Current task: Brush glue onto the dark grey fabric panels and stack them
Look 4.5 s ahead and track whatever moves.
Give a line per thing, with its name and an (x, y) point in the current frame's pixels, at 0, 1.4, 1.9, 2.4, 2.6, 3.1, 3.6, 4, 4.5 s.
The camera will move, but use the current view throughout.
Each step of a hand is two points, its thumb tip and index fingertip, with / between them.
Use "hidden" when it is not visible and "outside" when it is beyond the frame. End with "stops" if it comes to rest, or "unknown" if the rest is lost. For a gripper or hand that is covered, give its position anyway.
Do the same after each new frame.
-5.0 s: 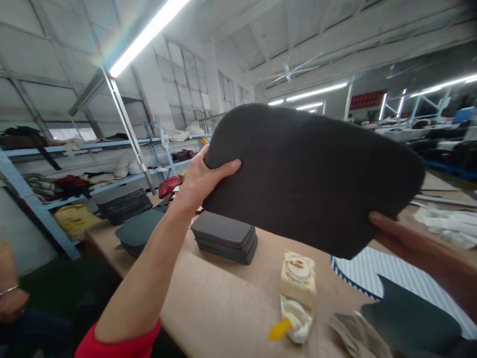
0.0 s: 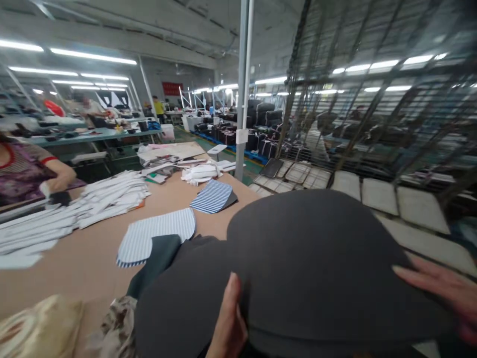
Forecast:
dark grey fabric panels: (324, 268) (295, 238) (303, 243) (260, 285) (210, 289) (206, 298) (202, 290) (213, 287) (266, 249)
dark grey fabric panels: (183, 298) (183, 298) (183, 298) (183, 298) (183, 298) (183, 298) (209, 354) hidden hidden
left hand: (238, 270)/(246, 260) (254, 246)/(254, 242) (252, 243)/(252, 238) (225, 342)/(211, 327) (159, 344)/(149, 336) (158, 356)/(155, 346) (160, 329)/(162, 322) (181, 335)/(168, 301) (218, 284)/(210, 257)

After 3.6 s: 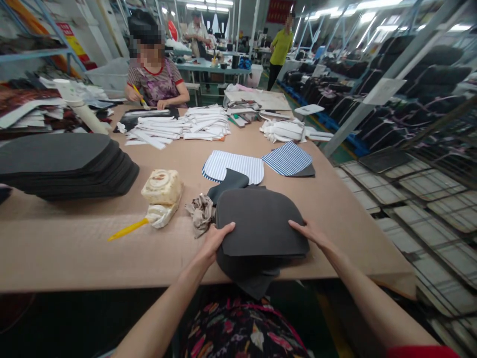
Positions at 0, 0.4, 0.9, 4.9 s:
dark grey fabric panels: (261, 222) (279, 225) (359, 231) (252, 271)
left hand: (234, 224)/(231, 221) (261, 238)/(249, 211) (301, 227)/(294, 202) unknown
right hand: (289, 221)/(293, 222) (304, 224)/(305, 212) (416, 265)/(415, 241) (326, 245)/(281, 229)

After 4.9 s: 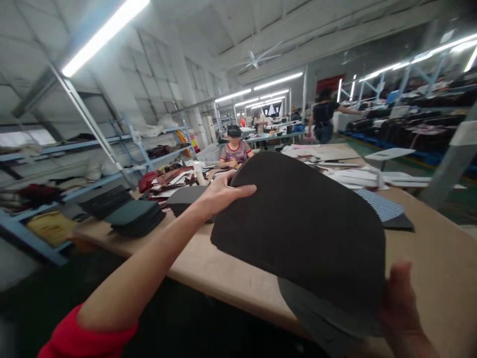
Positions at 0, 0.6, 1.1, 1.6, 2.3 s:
dark grey fabric panels: (302, 234) (194, 222) (178, 238) (170, 215) (184, 192)
left hand: (257, 188)/(251, 179) (152, 221)/(154, 212) (154, 237)/(156, 228) (140, 214)/(142, 211) (169, 184)/(172, 187)
right hand: (376, 253)/(338, 246) (212, 236)/(221, 221) (192, 241)/(198, 235) (183, 211)/(194, 206) (196, 186)/(201, 190)

